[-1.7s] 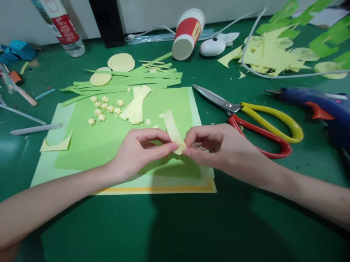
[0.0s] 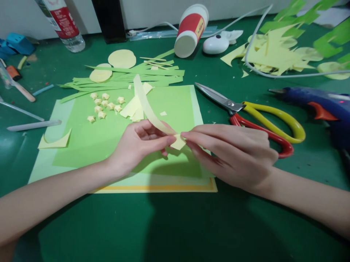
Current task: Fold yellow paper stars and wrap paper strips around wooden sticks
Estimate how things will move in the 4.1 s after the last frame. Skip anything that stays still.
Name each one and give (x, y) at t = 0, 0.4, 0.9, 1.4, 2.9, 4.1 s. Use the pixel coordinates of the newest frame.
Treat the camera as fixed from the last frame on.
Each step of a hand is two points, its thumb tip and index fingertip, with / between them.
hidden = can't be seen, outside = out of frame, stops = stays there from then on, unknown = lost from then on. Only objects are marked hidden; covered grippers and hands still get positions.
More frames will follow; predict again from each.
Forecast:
yellow paper strip with a pentagon knot: (170, 132) (182, 130) (183, 131) (185, 134) (184, 132) (188, 134)
left hand: (178, 140)/(178, 138) (176, 143)/(181, 139) (182, 146)/(183, 146) (182, 145)/(180, 148) (182, 145)/(183, 146) (183, 148)/(190, 154)
right hand: (192, 138)/(185, 140) (189, 143)/(187, 147) (185, 146)/(189, 150) (178, 149)/(187, 148) (182, 146)/(185, 148) (180, 150)/(190, 151)

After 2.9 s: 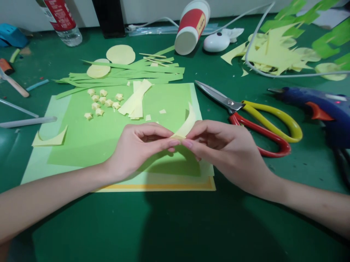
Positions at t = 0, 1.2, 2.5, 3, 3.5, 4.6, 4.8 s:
yellow paper strip with a pentagon knot: (184, 130) (188, 132) (192, 137) (185, 161) (183, 133) (178, 138) (178, 138)
left hand: (181, 144)/(183, 145) (183, 147)/(189, 153) (183, 146)/(176, 164) (186, 152)/(174, 170) (176, 142)/(185, 147) (178, 140)/(177, 138) (179, 140)/(178, 138)
right hand: (181, 144)/(184, 147) (179, 148)/(190, 150) (193, 144)/(186, 154) (195, 158)/(182, 159) (182, 148)/(192, 157) (186, 142)/(181, 139) (183, 147)/(180, 142)

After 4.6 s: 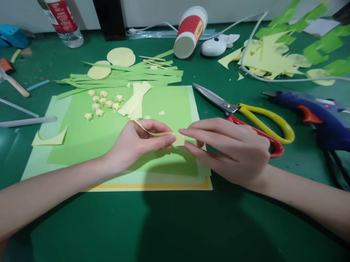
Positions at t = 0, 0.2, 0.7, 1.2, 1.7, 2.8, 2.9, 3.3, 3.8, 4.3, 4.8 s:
yellow paper strip with a pentagon knot: (177, 138) (177, 139) (170, 136) (178, 141) (192, 153) (187, 136) (187, 135) (187, 142) (182, 141) (179, 157) (185, 143)
left hand: (176, 140)/(176, 139) (177, 140)/(177, 138) (178, 143)/(175, 142) (178, 147)/(179, 145) (179, 150)/(190, 149) (178, 146)/(174, 162) (178, 145)/(174, 162) (178, 151)/(171, 169) (175, 145)/(167, 164) (177, 150)/(172, 169) (175, 141)/(165, 155)
right hand: (184, 142)/(179, 139) (181, 147)/(179, 142) (178, 149)/(179, 151) (180, 147)/(186, 164) (183, 149)/(198, 166) (184, 144)/(195, 166) (185, 143)/(191, 161) (184, 150)/(189, 166) (179, 152)/(181, 154) (184, 159)/(177, 160) (184, 155)/(186, 162)

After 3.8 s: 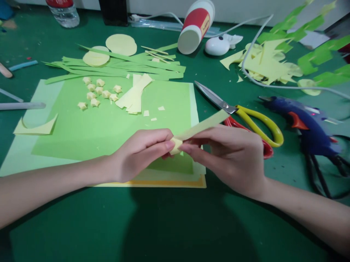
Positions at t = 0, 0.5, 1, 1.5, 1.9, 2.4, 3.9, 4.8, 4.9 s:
yellow paper strip with a pentagon knot: (183, 137) (178, 153) (186, 140) (174, 134) (191, 145) (182, 132) (179, 142) (185, 150) (188, 152)
left hand: (175, 141)/(165, 160) (177, 147)/(171, 165) (176, 137)/(164, 151) (176, 142)/(179, 148) (179, 147)/(196, 143) (177, 139)/(182, 138) (180, 154)/(178, 160) (180, 147)/(187, 152) (181, 152)/(185, 153)
right hand: (179, 148)/(182, 151) (183, 156)/(176, 157) (184, 151)/(187, 159) (176, 148)/(178, 154) (187, 144)/(199, 162) (182, 145)/(183, 155) (180, 149)/(187, 153) (182, 158)/(203, 175) (182, 157)/(204, 175)

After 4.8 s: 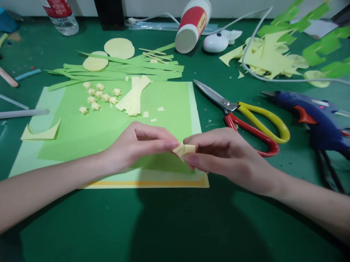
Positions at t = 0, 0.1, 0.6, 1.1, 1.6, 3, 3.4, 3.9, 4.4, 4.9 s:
yellow paper strip with a pentagon knot: (184, 151) (186, 152) (179, 148) (183, 153) (185, 149) (195, 146) (194, 148) (197, 142) (191, 144) (190, 146)
left hand: (178, 148)/(184, 153) (180, 152)/(183, 154) (179, 149)/(178, 151) (183, 154)/(177, 155) (179, 147)/(155, 169) (190, 155)/(193, 150) (189, 155)/(187, 149) (190, 141)/(199, 145) (186, 150)/(184, 144) (184, 148)/(185, 146)
right hand: (181, 158)/(202, 175) (181, 158)/(204, 174) (179, 147)/(190, 167) (185, 144)/(197, 170) (194, 155)/(188, 151) (193, 152)/(184, 143) (192, 153)/(183, 145) (196, 149)/(189, 142) (193, 150)/(182, 142) (191, 151)/(180, 146)

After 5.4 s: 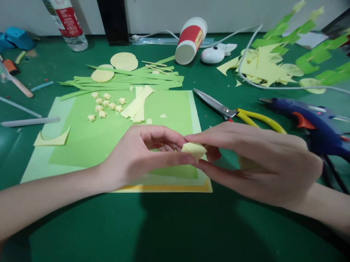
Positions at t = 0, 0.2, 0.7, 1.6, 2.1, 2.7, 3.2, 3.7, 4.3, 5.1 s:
yellow paper strip with a pentagon knot: (194, 150) (193, 150) (197, 146) (193, 149) (185, 150) (182, 151) (181, 155) (180, 154) (182, 152) (188, 149)
left hand: (194, 160)/(189, 151) (195, 158)/(192, 152) (193, 150)/(195, 150) (187, 145)/(176, 165) (176, 142)/(161, 163) (186, 154)/(170, 162) (185, 152)/(176, 158) (182, 152)/(173, 164) (182, 145)/(175, 164) (185, 150)/(177, 166)
right hand: (196, 155)/(185, 150) (196, 155)/(185, 153) (197, 151)/(189, 147) (194, 155)/(191, 150) (185, 157)/(183, 150) (178, 155)/(189, 154) (184, 148)/(189, 160) (185, 150)/(187, 159) (184, 159)/(180, 147) (192, 154)/(186, 144)

